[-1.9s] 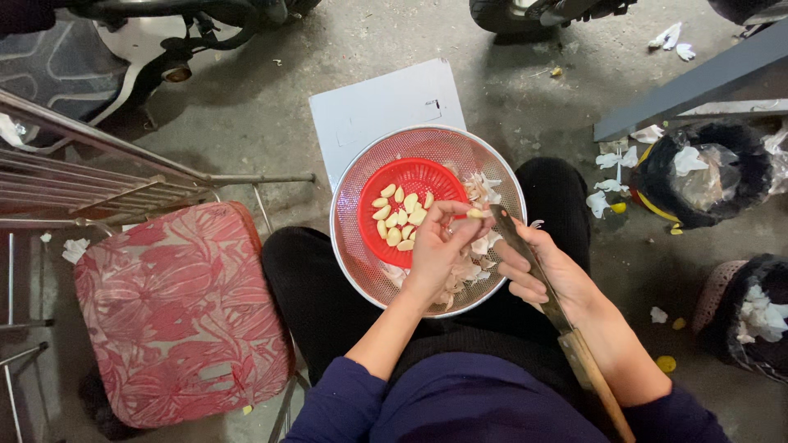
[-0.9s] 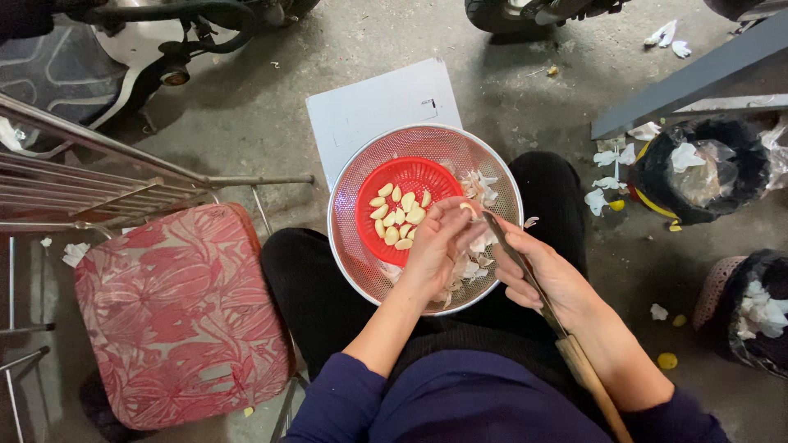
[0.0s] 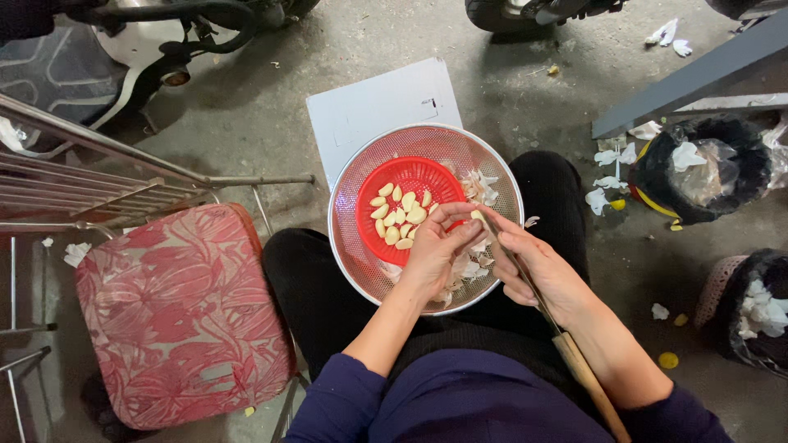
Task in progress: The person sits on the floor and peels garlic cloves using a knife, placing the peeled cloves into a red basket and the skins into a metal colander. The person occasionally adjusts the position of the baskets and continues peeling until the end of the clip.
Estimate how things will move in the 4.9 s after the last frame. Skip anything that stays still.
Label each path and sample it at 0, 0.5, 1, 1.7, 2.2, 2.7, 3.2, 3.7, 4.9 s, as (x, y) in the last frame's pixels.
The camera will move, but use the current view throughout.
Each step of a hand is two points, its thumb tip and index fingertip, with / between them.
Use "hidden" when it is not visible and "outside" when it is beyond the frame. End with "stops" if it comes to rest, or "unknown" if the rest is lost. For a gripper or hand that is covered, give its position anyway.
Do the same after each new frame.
small garlic clove: (477, 217) (477, 217) (474, 215) (474, 218) (466, 212) (469, 214) (475, 216) (433, 207) (427, 183)
left hand: (478, 224)/(472, 207) (478, 224)/(472, 207) (475, 219)/(472, 205) (472, 218)/(470, 203) (456, 211)/(458, 204) (461, 216)/(463, 210) (472, 221)/(478, 205) (425, 211)/(425, 197) (478, 223)/(475, 210)
right hand: (498, 235)/(477, 205) (499, 236)/(479, 204) (498, 237)/(478, 206) (506, 232)/(484, 206) (483, 253)/(477, 208) (490, 244)/(478, 212) (499, 237)/(476, 215) (510, 228)/(493, 206) (513, 234)/(497, 211)

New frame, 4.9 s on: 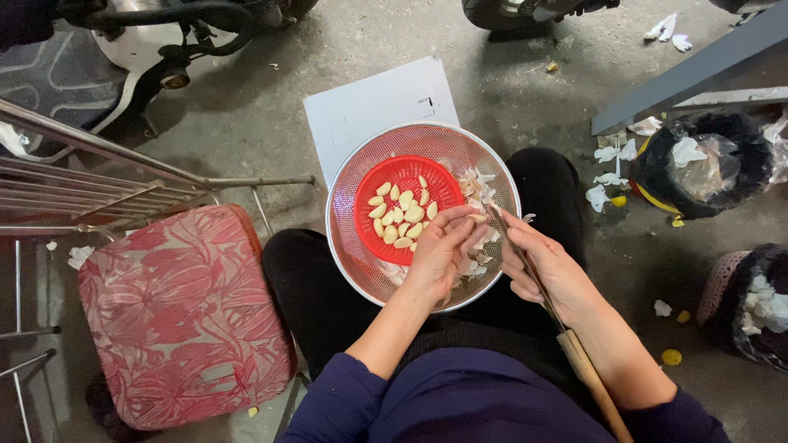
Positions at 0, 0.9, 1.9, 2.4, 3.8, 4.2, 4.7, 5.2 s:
right hand: (507, 231)/(492, 207) (499, 233)/(483, 209) (500, 225)/(479, 214) (504, 224)/(482, 210) (496, 232)/(475, 213) (500, 236)/(483, 213) stops

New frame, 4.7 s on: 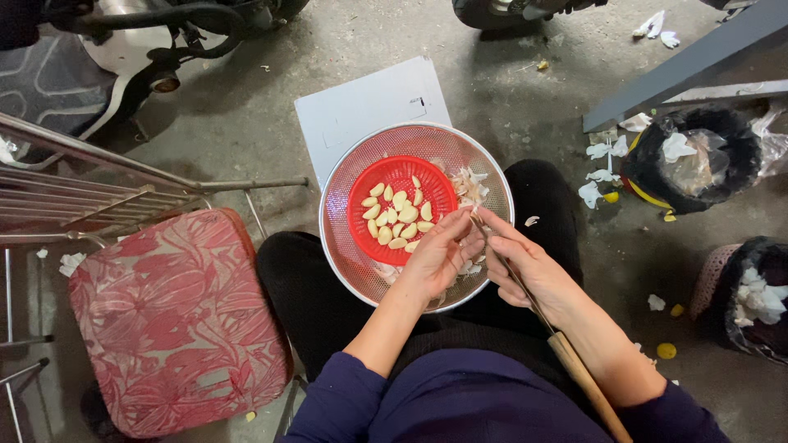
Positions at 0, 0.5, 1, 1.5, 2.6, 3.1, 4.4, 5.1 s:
wooden-handled knife: (549, 329) (552, 325) (562, 314) (545, 317) (555, 322) (551, 323) (542, 257) (608, 269)
red plastic basket: (403, 210) (403, 210) (403, 210) (403, 210) (403, 210) (403, 210) (424, 154) (527, 156)
garlic clove: (473, 215) (474, 219) (402, 224) hidden hidden hidden hidden hidden
pile of garlic skins: (470, 263) (470, 263) (470, 263) (470, 263) (470, 263) (470, 263) (470, 263) (428, 249)
left hand: (464, 218)/(471, 210) (466, 216)/(474, 211) (404, 230)/(412, 217) (433, 231)/(436, 220) (421, 243)/(418, 225) (431, 238)/(422, 237) (344, 177)/(330, 134) (433, 257)/(473, 230)
right hand: (490, 241)/(476, 210) (496, 234)/(479, 209) (509, 212)/(493, 197) (492, 225)/(479, 207) (505, 225)/(486, 216) (501, 229)/(480, 220) (486, 162)/(501, 146) (583, 192)/(597, 184)

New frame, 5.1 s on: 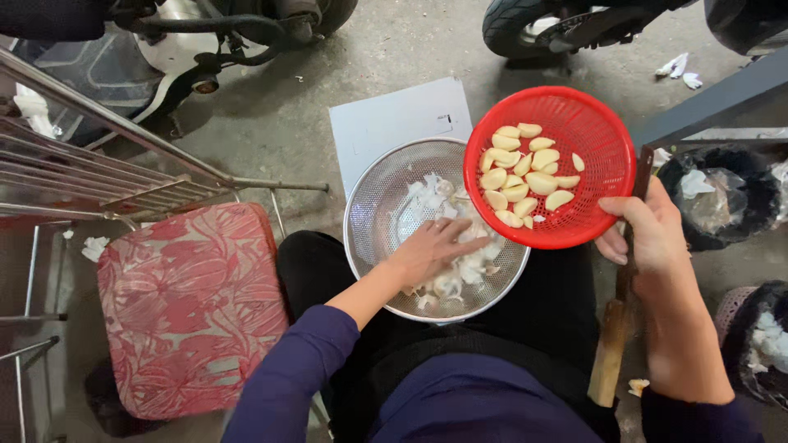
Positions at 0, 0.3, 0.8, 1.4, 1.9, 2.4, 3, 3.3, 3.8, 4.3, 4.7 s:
wooden-handled knife: (623, 278) (623, 279) (610, 276) (616, 279) (630, 284) (623, 285) (633, 282) (637, 282) (637, 287) (616, 292) (615, 296)
red plastic basket: (550, 167) (550, 166) (531, 174) (540, 173) (557, 170) (548, 174) (559, 171) (568, 169) (567, 171) (534, 185) (534, 192)
pile of garlic skins: (448, 249) (447, 246) (425, 238) (434, 237) (430, 229) (437, 236) (435, 235) (430, 233) (427, 234) (432, 238) (436, 240)
left hand: (449, 262)/(491, 238) (440, 247)/(460, 224) (390, 238)/(397, 221) (403, 239)/(405, 195) (434, 284)/(451, 266) (435, 237)/(432, 225) (420, 292)/(421, 255) (440, 246)/(460, 197) (442, 278)/(464, 242) (400, 268)/(419, 234) (442, 303)/(419, 249)
right hand: (602, 204)/(617, 197) (603, 206)/(617, 197) (583, 208)/(592, 192) (594, 210)/(606, 200) (612, 211)/(627, 203) (604, 212)/(614, 200) (616, 210)/(623, 200) (621, 210)/(633, 200) (623, 213)/(633, 199) (588, 218)/(598, 211) (589, 225)/(599, 214)

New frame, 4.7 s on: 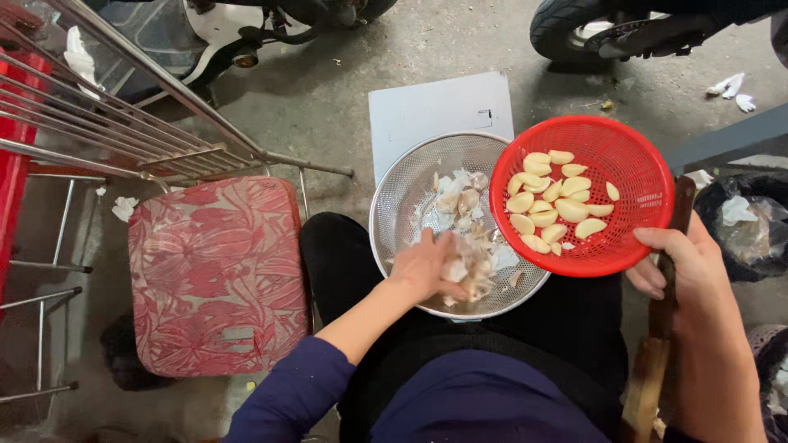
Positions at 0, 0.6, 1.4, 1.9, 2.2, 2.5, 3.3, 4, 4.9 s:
wooden-handled knife: (660, 313) (647, 318) (569, 306) (574, 299) (581, 357) (559, 367) (480, 338) (467, 321) (487, 328)
red plastic basket: (581, 197) (565, 207) (474, 224) (470, 202) stops
plump garlic clove: hidden hidden hidden (466, 285) (486, 275) (473, 267) (391, 259) (381, 272) (341, 251)
pile of garlic skins: (467, 236) (456, 243) (406, 236) stops
left hand: (467, 299)/(449, 244) (438, 182)/(434, 184) (405, 250)/(409, 198) (466, 294)/(471, 264) (484, 283)/(482, 260) (469, 274)/(468, 257) (392, 269)/(395, 247) (385, 268)/(387, 257) (339, 249)/(344, 244)
right hand: (640, 236)/(652, 226) (617, 241)/(634, 238) (514, 231)/(522, 224) (526, 213)/(538, 205) (522, 269)/(512, 249) (488, 297)/(481, 266) (387, 307)/(380, 253) (384, 282)/(377, 253) (415, 281)/(401, 265)

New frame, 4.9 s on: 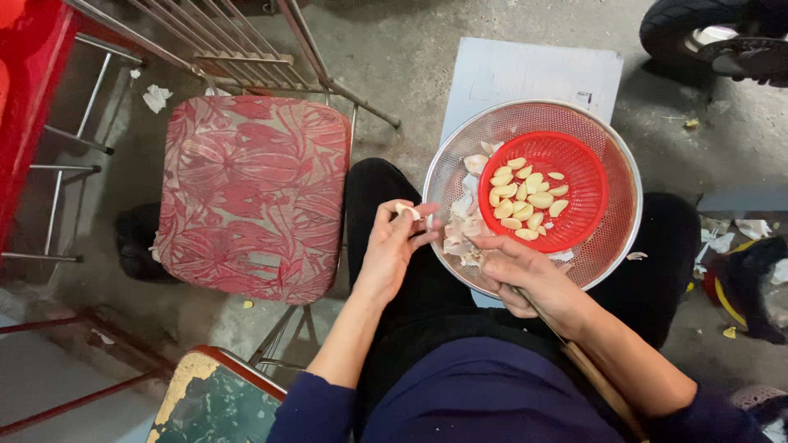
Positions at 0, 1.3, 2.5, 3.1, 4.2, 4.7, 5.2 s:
wooden-handled knife: (557, 336) (538, 322) (560, 318) (549, 324) stops
plump garlic clove: (408, 212) (440, 243) (437, 231) (447, 230) stops
left hand: (408, 210)/(412, 205) (451, 244)/(447, 235) (438, 232)/(428, 225) (453, 237)/(440, 225) (455, 241)/(449, 226) stops
right hand: (488, 266)/(472, 244) (452, 268)/(447, 228) (505, 229)/(485, 216) (477, 256)/(463, 221) (470, 258)/(457, 217) (468, 259)/(460, 219) (475, 248)/(465, 222)

